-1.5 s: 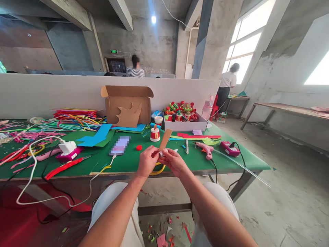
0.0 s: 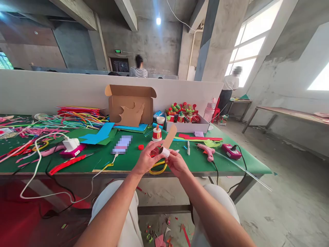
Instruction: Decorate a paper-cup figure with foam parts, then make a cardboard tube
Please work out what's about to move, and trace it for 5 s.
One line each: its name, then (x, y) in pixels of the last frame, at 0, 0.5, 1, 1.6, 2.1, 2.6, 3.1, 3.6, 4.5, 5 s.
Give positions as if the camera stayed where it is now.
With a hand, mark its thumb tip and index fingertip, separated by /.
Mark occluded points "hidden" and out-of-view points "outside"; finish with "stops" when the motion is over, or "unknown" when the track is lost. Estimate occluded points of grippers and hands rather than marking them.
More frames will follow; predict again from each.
rolled cardboard strip: (166, 148) (165, 152) (166, 149) (167, 149) (160, 154) (164, 153) (178, 149) (187, 146) (182, 155) (182, 156)
red and yellow scissors: (158, 167) (158, 167) (158, 167) (158, 167) (158, 167) (158, 167) (166, 161) (158, 158) (163, 165) (165, 165)
left hand: (166, 155)/(165, 143) (166, 163)/(167, 154) (167, 159)/(166, 148) (164, 152)/(161, 154) (164, 150)/(159, 154) (161, 148)/(159, 154) (153, 167)/(156, 165) (151, 164)/(151, 165) (154, 170)/(155, 166) (157, 170)/(157, 170)
right hand: (164, 152)/(166, 151) (164, 157)/(166, 156) (165, 154)/(166, 154) (166, 153)/(167, 153) (162, 159)/(163, 159) (165, 152)/(164, 154) (179, 146)/(179, 146) (187, 143)/(187, 143) (180, 151)/(178, 151) (180, 151)/(178, 151)

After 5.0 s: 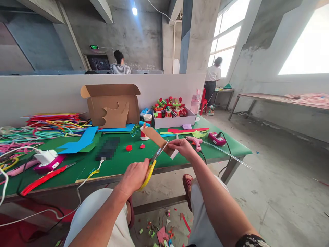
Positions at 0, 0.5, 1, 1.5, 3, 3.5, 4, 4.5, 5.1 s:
rolled cardboard strip: (170, 150) (173, 144) (167, 141) (150, 151) (154, 153) (154, 154) (153, 155) (154, 156) (156, 155)
red and yellow scissors: (153, 162) (153, 155) (151, 159) (145, 168) stops
left hand: (146, 168)/(147, 168) (149, 160)/(147, 163) (149, 158)/(148, 158) (151, 149)/(149, 150) (153, 153)/(153, 153) (153, 154)/(153, 157) (154, 154)/(154, 155) (152, 155)/(154, 158) (153, 154)/(156, 157)
right hand: (167, 146)/(166, 146) (171, 140)/(171, 140) (168, 137)/(169, 137) (150, 151)/(151, 152) (154, 154)/(156, 159) (156, 155)/(153, 158) (152, 155)/(151, 158) (155, 155)/(154, 158) (156, 155)/(155, 157)

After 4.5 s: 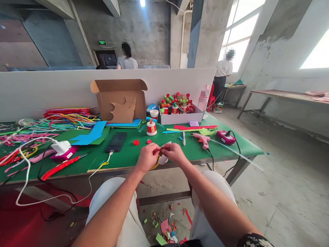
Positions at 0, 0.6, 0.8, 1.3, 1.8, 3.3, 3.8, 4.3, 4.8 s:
rolled cardboard strip: (160, 152) (162, 151) (163, 149) (170, 141) (162, 145) (153, 140) (155, 140) (160, 140) (158, 140)
left hand: (158, 150)/(161, 153) (160, 150)/(163, 153) (161, 148)/(163, 148) (162, 145)/(160, 138) (162, 144)/(163, 144) (151, 138)/(152, 137) (155, 140)/(157, 139) (160, 142)/(160, 142) (158, 143)/(159, 143)
right hand: (162, 151)/(160, 154) (163, 151)/(162, 153) (163, 148)/(162, 149) (168, 137)/(165, 133) (167, 140)/(161, 137) (157, 145)/(157, 143) (159, 142)/(158, 142) (164, 140)/(163, 143) (160, 142)/(161, 145)

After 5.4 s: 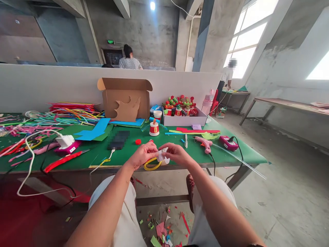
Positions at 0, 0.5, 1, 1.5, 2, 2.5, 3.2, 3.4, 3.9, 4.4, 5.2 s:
rolled cardboard strip: (162, 152) (160, 158) (160, 149) (159, 142) (161, 143) (160, 142) (163, 141) (159, 143) (158, 146) stops
left hand: (163, 153)/(158, 157) (160, 160)/(158, 159) (159, 147)/(155, 147) (162, 143)/(158, 147) (162, 143)/(158, 148) (162, 143)/(159, 147) (162, 142)/(159, 144) (159, 141)/(157, 146) (159, 143)/(154, 149) (162, 144)/(159, 147) (161, 153)/(160, 137)
right hand: (161, 153)/(160, 150) (157, 163)/(161, 160) (161, 149)/(163, 150) (162, 144)/(163, 145) (162, 144)/(163, 146) (161, 144)/(162, 146) (164, 143)/(164, 144) (160, 146)/(160, 146) (158, 148)/(158, 149) (160, 145)/(160, 147) (160, 148)/(158, 149)

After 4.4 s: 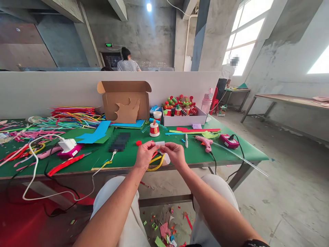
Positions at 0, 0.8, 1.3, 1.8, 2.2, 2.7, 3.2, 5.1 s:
rolled cardboard strip: (160, 144) (158, 146) (158, 154) (159, 151) (176, 134) (186, 131) (186, 129) (217, 144)
pink hot glue gun: (206, 142) (206, 142) (206, 142) (206, 142) (206, 142) (206, 142) (206, 142) (210, 127)
left hand: (162, 144)/(159, 147) (161, 154)/(160, 138) (162, 159)/(164, 153) (161, 155)/(161, 146) (138, 137)/(137, 137) (146, 140)/(145, 140) (148, 142)/(148, 141) (212, 123)/(207, 124)
right hand: (160, 146)/(161, 147) (161, 149)/(159, 150) (158, 157)/(158, 160) (159, 153)/(159, 155) (177, 136)/(178, 137) (188, 134)/(187, 136) (187, 134)/(187, 134) (228, 148)/(219, 146)

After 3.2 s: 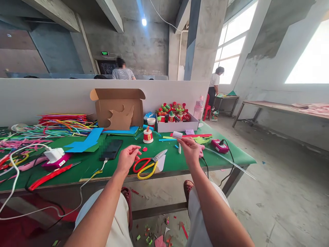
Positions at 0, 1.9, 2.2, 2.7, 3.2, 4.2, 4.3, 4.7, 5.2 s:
rolled cardboard strip: (177, 135) (205, 149) (213, 136) (195, 138) (188, 139) (189, 137) (188, 137) stops
pink hot glue gun: (200, 149) (208, 132) (192, 120) (197, 142) (193, 143) (188, 142) (189, 142) (187, 142) (191, 143)
left hand: (140, 149)/(140, 148) (202, 129)/(198, 129) (184, 120)/(182, 123) (179, 147)/(175, 150) (179, 150)/(172, 152) (174, 147)/(170, 149) (174, 147)/(170, 148) (172, 148)/(167, 147) (176, 150)/(168, 147)
right hand: (178, 140)/(179, 140) (214, 153)/(207, 151) (215, 140)/(211, 139) (196, 142)/(197, 142) (189, 143)/(189, 144) (189, 143)/(188, 143) stops

